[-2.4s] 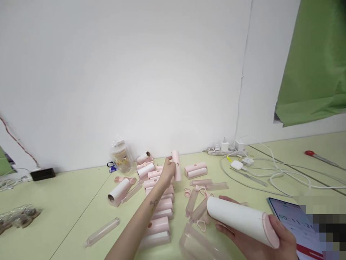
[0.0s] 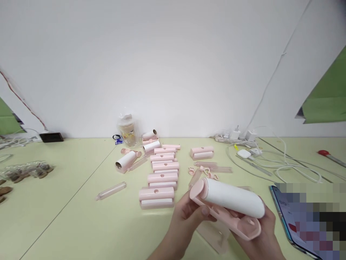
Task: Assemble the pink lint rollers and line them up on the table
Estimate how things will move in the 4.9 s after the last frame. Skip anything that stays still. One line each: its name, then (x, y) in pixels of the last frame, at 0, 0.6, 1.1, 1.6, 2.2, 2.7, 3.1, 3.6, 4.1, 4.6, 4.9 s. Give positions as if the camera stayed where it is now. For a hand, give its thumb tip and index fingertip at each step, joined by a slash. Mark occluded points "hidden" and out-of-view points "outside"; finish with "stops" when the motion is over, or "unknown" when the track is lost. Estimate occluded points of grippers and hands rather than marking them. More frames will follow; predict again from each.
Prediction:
white lint roll: (228, 202) (224, 203) (207, 214) (210, 213) (210, 211) (211, 213) (207, 209) (213, 220) (209, 214) (209, 208) (211, 209)
pink roller frame: (223, 216) (220, 219) (217, 225) (214, 233) (216, 231) (219, 237) (222, 238) (226, 241) (217, 233) (214, 224) (215, 225)
left hand: (210, 206)/(210, 191) (210, 214)/(203, 196) (205, 210)/(193, 198) (205, 207)/(196, 200) (205, 212)/(198, 200) (205, 214)/(198, 200) (203, 214)/(193, 197) (206, 223)/(198, 202) (204, 216)/(194, 198) (209, 214)/(196, 197) (211, 217)/(198, 197)

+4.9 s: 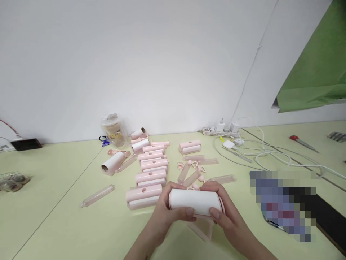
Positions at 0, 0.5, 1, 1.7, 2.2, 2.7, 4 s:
white lint roll: (195, 202) (218, 186) (215, 209) (206, 218) (199, 154) (190, 144) (187, 142)
pink roller frame: (198, 217) (227, 198) (215, 193) (207, 209) (200, 148) (190, 140) (187, 139)
clear roller cover: (201, 229) (195, 219) (200, 221) (203, 226) (196, 159) (188, 145) (187, 145)
pink roller frame: (160, 144) (160, 144) (160, 144) (160, 144) (160, 144) (160, 144) (201, 214)
left hand: (194, 210)/(183, 192) (204, 247)/(197, 192) (210, 241)/(191, 188) (205, 239)/(195, 200) (203, 237)/(190, 193) (184, 196)/(186, 190) (111, 164)/(109, 158)
right hand: (209, 204)/(202, 192) (230, 185)/(225, 172) (215, 204)/(205, 186) (202, 221)/(187, 204) (195, 160)/(191, 144) (175, 137)/(175, 136) (208, 222)/(204, 221)

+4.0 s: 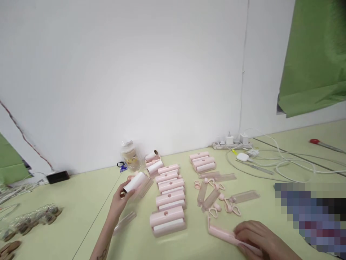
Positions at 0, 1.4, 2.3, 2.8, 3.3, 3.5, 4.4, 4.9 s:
white lint roll: (133, 185) (217, 244) outside (219, 259) (219, 259) outside outside outside
pink roller frame: (230, 237) (235, 221) stops
clear roller cover: (139, 190) hidden (203, 229) stops
pink end cap: hidden hidden hidden hidden (216, 249) (217, 255) (222, 255) outside
left hand: (134, 187)/(130, 182) outside/(199, 227) outside/(215, 235) outside/(214, 233) outside/(208, 237) outside/(210, 238) outside/(217, 243) outside/(229, 256)
right hand: (239, 247)/(235, 246) outside/(201, 229) (232, 230)/(224, 230) (221, 233)/(217, 233) outside/(211, 253) outside/(214, 259) (238, 251)/(221, 230) (203, 227)/(200, 230)

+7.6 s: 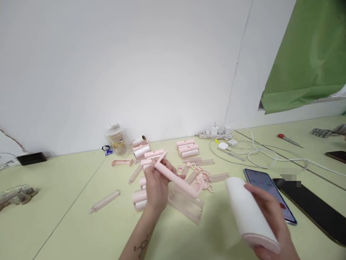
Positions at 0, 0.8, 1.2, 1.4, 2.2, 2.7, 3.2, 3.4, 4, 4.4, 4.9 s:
white lint roll: hidden (192, 198) (190, 195) (186, 188) (178, 191) (175, 193) (175, 192) (176, 193) (177, 193) (179, 195) (208, 174)
pink roller frame: (177, 180) (177, 213) (177, 211) (176, 205) (171, 202) (173, 205) (174, 205) (176, 205) (176, 204) (177, 206) (214, 180)
pink end cap: hidden (208, 210) (205, 204) (203, 193) (196, 198) (193, 198) (193, 193) (194, 195) (195, 197) (198, 199) hidden
left hand: (158, 158)/(167, 164) (165, 177)/(179, 181) (166, 177)/(176, 181) (162, 175)/(172, 178) (157, 175)/(165, 173) (166, 177)/(167, 183) (166, 177)/(165, 185) (167, 178)/(165, 186) (167, 178)/(168, 184) (170, 179)/(169, 185) (192, 224)/(194, 190)

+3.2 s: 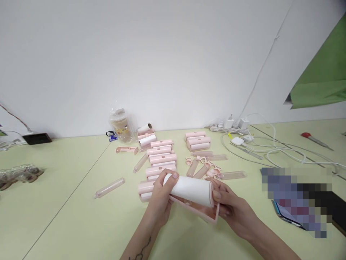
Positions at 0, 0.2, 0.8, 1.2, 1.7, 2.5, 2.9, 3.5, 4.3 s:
white lint roll: (189, 190) (189, 191) (190, 192) (193, 194) (228, 173) (215, 212) (216, 217) (214, 218) (215, 134)
pink roller frame: (192, 209) (193, 208) (193, 209) (195, 211) (239, 182) (217, 198) (218, 207) (217, 210) (217, 129)
clear roller cover: hidden hidden hidden hidden (204, 207) (213, 222) (212, 227) (213, 227) (214, 137)
pink end cap: (211, 194) (211, 197) (213, 199) (217, 201) hidden hidden hidden hidden hidden
left hand: (178, 172)/(176, 181) (179, 173)/(176, 181) (179, 174)/(178, 179) (182, 175)/(180, 180) (204, 225)/(207, 189) (216, 229)/(204, 193) (218, 233)/(204, 196) (218, 232)/(205, 197) (204, 217)/(203, 195)
right hand: (210, 195)/(221, 200) (211, 198)/(222, 199) (212, 217)/(204, 178) (212, 218)/(206, 188) (234, 173)/(230, 163) (218, 202)/(208, 189) (220, 210)/(203, 197) (219, 216)/(202, 202) (217, 135)/(218, 128)

